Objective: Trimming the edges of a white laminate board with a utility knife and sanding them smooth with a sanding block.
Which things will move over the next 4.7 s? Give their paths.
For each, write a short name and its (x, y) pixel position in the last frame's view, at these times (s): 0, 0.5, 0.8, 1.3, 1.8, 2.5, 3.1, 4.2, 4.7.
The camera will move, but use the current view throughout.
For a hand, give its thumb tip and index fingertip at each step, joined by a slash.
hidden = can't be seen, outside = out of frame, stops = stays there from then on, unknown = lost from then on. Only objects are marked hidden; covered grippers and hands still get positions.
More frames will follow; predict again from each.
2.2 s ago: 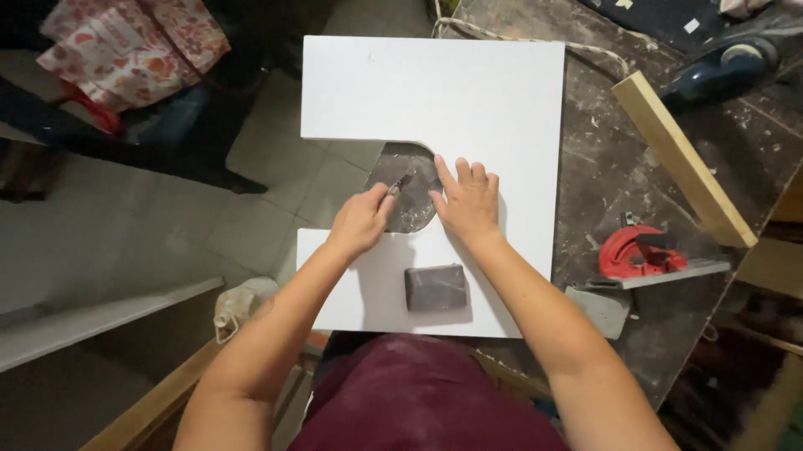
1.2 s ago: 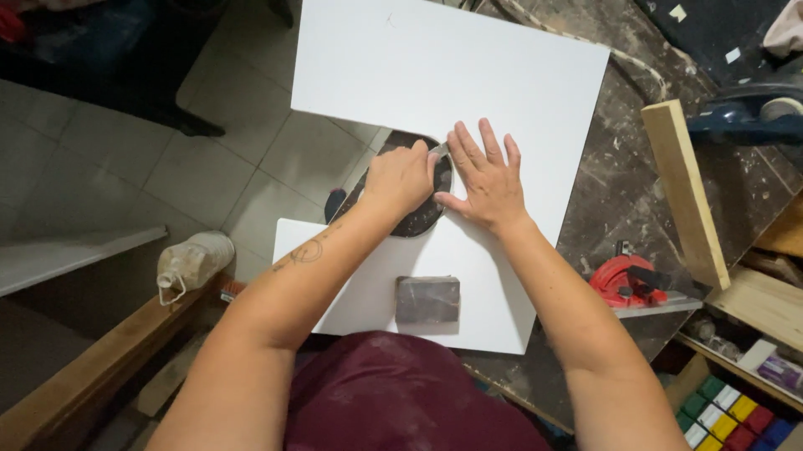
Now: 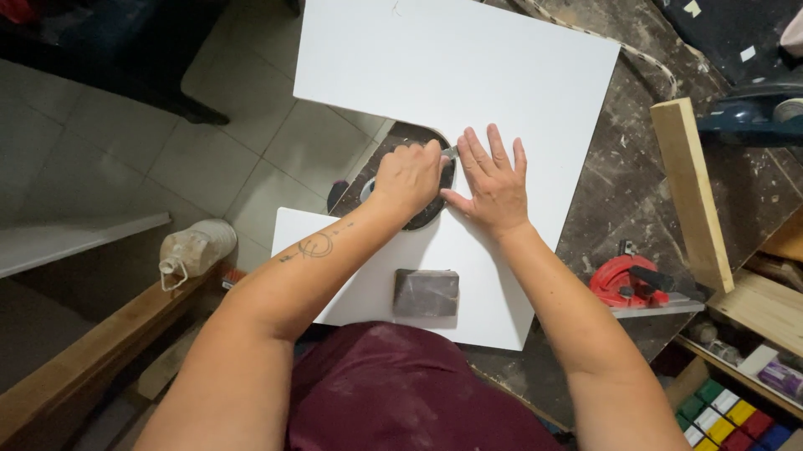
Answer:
utility knife: (412, 172) (414, 177) (407, 157) (409, 170) (410, 185) (374, 195) (360, 198) (408, 178) (401, 183)
left hand: (443, 160)/(425, 166) (445, 167)/(428, 172) (440, 145)/(422, 152) (446, 160)/(427, 162) (447, 178)/(430, 180) (408, 186)/(390, 191) (386, 186)/(368, 196) (443, 202)/(435, 196) (435, 208)/(426, 199)
right hand: (438, 192)/(457, 141) (438, 198)/(460, 148) (430, 188)/(456, 131) (435, 198)/(461, 144) (436, 216)/(464, 164) (434, 238)/(457, 188) (430, 246)/(447, 198) (419, 253)/(455, 205) (412, 260)/(445, 212)

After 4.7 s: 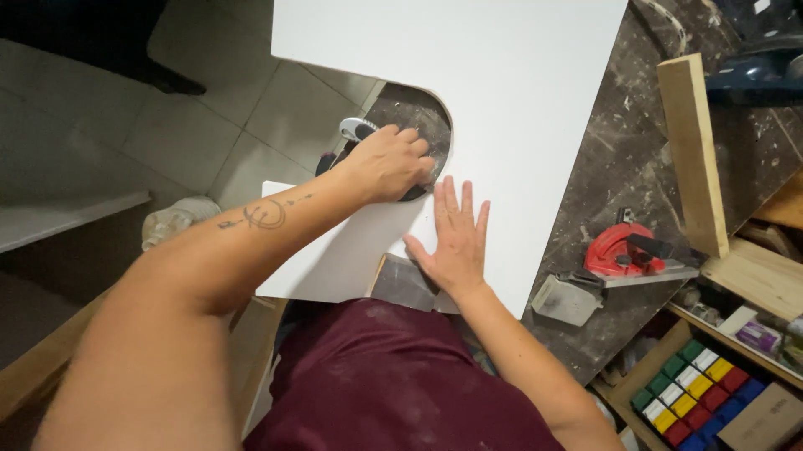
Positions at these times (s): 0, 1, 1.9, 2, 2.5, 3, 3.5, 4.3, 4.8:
utility knife: (389, 154) (355, 138) (337, 161) (339, 160) (331, 161) (350, 164) (361, 137) (401, 127) (398, 126)
gray sanding block: (405, 283) (405, 283) (405, 283) (392, 285) (441, 273) (455, 272) stops
left hand: (426, 181)/(416, 171) (402, 158)/(387, 154) (375, 162)/(362, 163) (375, 163)/(363, 164) (366, 159)/(355, 158) (379, 158)/(368, 155) (381, 134)/(366, 129) (419, 121)/(412, 115) (420, 120)/(411, 116)
right hand: (403, 236)/(437, 184) (411, 226)/(436, 178) (394, 253)/(412, 208) (383, 266)/(402, 216) (419, 286)/(432, 231) (413, 163)/(442, 110) (422, 165)/(443, 114) (427, 154)/(449, 91) (426, 161)/(451, 96)

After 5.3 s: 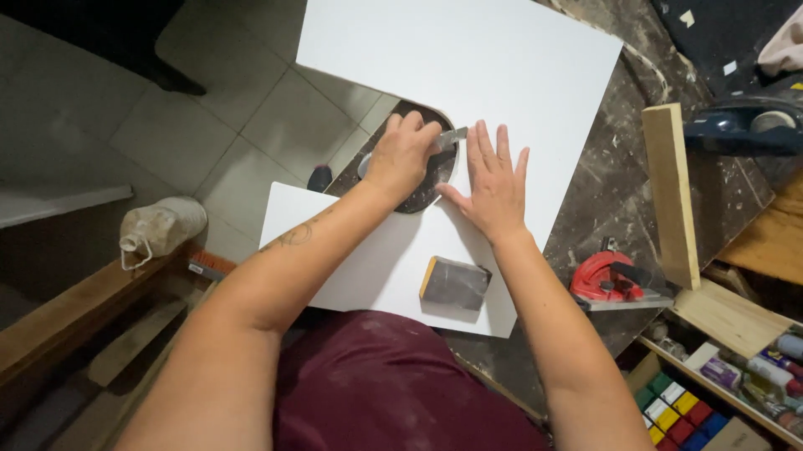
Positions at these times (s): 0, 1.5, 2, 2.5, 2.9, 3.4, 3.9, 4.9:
utility knife: (414, 149) (417, 159) (415, 158) (412, 170) (411, 166) (413, 164) (403, 181) (343, 199)
gray sanding block: (455, 284) (455, 284) (455, 284) (455, 284) (455, 284) (455, 284) (455, 284) (476, 260)
left hand: (438, 145)/(430, 143) (440, 154)/(436, 151) (442, 156)/(437, 152) (440, 170)/(438, 164) (438, 174)/(439, 164) (436, 175)/(441, 167) (432, 187)/(433, 181) (370, 216)/(368, 204)
right hand: (433, 185)/(468, 129) (435, 190)/(469, 132) (435, 192)/(471, 135) (432, 210)/(469, 153) (431, 211)/(470, 158) (431, 218)/(469, 166) (424, 232)/(461, 181) (453, 205)/(477, 156)

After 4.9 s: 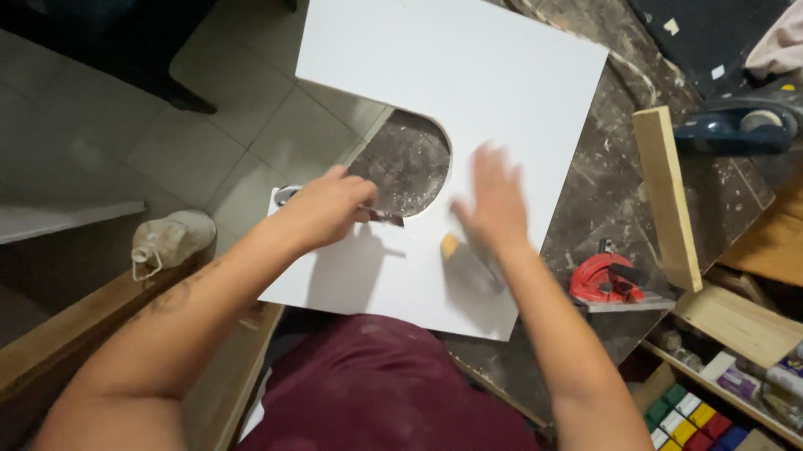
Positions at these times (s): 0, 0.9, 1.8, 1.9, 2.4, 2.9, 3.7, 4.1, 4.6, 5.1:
utility knife: (339, 207) (294, 220) (347, 275) (349, 273) (295, 256) (258, 239) (302, 231) (344, 205) (403, 148) (403, 156)
gray sanding block: (470, 264) (445, 319) stops
left hand: (365, 223)/(363, 211) (306, 224)/(300, 213) (359, 284)/(354, 268) (355, 287)/(351, 267) (308, 263)/(299, 249) (269, 248)/(262, 236) (319, 237)/(316, 224) (360, 211)/(362, 191) (403, 158)/(411, 145) (406, 159)/(415, 151)
right hand: (446, 211)/(468, 163) (399, 259)/(435, 207) (369, 266)/(371, 262) (372, 261)/(374, 259) (328, 143)/(369, 91) (341, 153)/(353, 101) (419, 179)/(447, 138) (427, 201)/(451, 163) (446, 131)/(443, 122) (453, 127)/(447, 135)

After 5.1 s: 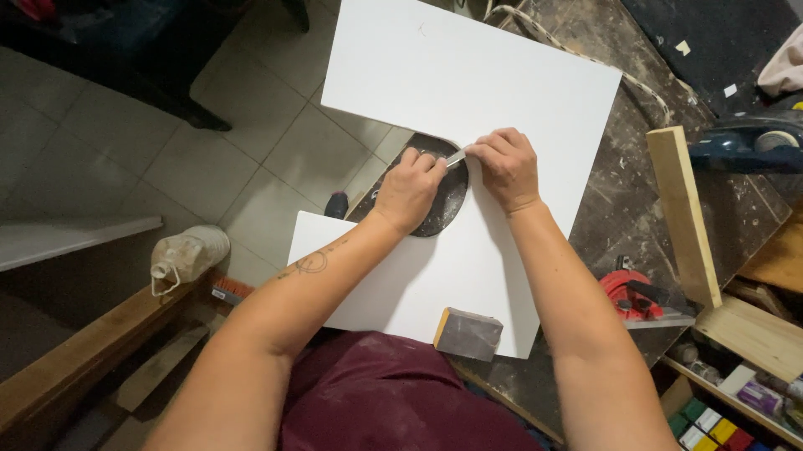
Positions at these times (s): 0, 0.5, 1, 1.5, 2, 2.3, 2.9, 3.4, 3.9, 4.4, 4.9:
utility knife: (427, 173) (428, 193) (429, 185) (433, 177) (425, 193) (434, 178) (414, 207) (428, 164) (430, 188) (416, 200) (403, 199)
left hand: (429, 175)/(438, 168) (435, 196)/(443, 195) (433, 193)/(441, 193) (438, 184)/(444, 189) (436, 201)/(440, 205) (442, 190)/(449, 193) (424, 214)/(426, 218) (424, 167)/(432, 165) (434, 188)/(440, 185) (429, 207)/(433, 209) (410, 212)/(410, 219)
right hand: (475, 144)/(469, 153) (487, 182)/(478, 184) (482, 186)/(482, 193) (491, 188)/(486, 195) (486, 215)/(481, 218) (482, 200)/(484, 204) (465, 225)/(466, 228) (478, 129)/(471, 145) (481, 173)/(476, 179) (466, 215)/(468, 220) (444, 237)/(445, 241)

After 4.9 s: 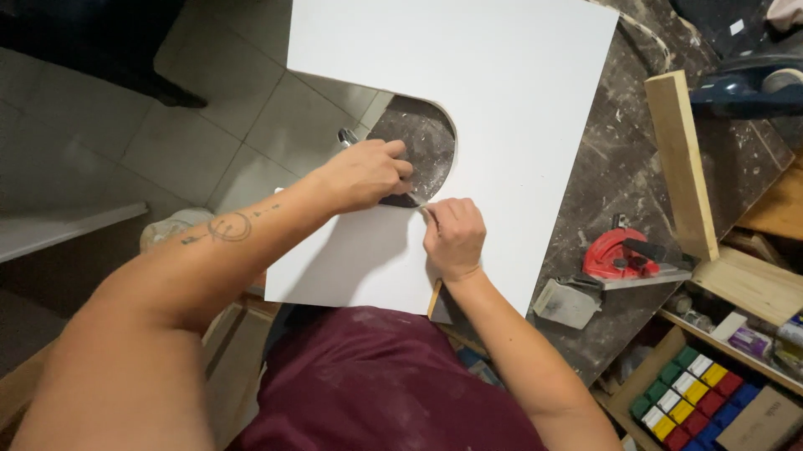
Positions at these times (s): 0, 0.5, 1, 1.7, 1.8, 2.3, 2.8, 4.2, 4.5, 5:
utility knife: (383, 172) (403, 164) (335, 149) (254, 238) (251, 240) (257, 251) (262, 238) (178, 154) (285, 145) (300, 136)
left hand: (391, 185)/(391, 192) (409, 182)/(409, 189) (344, 152)/(359, 154) (270, 233)/(267, 212) (268, 238)/(263, 217) (270, 250)/(264, 231) (274, 234)/(265, 223) (191, 164)/(210, 156) (279, 167)/(295, 172) (294, 153)/(296, 163)
right hand: (428, 209)/(429, 213) (442, 208)/(442, 214) (409, 228)/(459, 188) (319, 303)/(322, 236) (323, 287)/(326, 224) (347, 270)/(350, 217) (336, 261)/(336, 207) (246, 240)/(281, 202) (310, 217)/(322, 208) (306, 198)/(298, 199)

